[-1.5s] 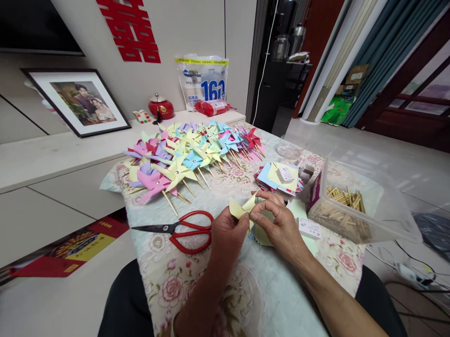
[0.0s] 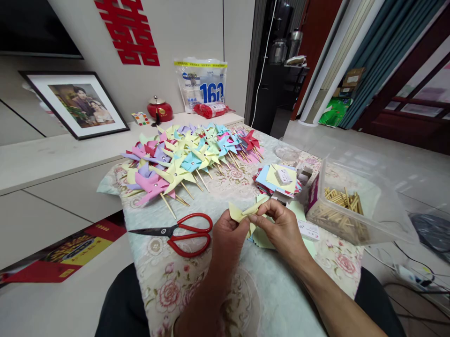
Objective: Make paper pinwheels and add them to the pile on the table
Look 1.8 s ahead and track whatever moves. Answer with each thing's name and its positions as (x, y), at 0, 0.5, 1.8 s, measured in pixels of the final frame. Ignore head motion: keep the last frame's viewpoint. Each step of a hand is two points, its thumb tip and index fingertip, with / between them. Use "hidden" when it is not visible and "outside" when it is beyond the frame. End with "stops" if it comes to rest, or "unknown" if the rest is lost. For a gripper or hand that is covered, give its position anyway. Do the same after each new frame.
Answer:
right hand: (251, 215)/(258, 218) (254, 216)/(261, 219) (253, 216)/(255, 193)

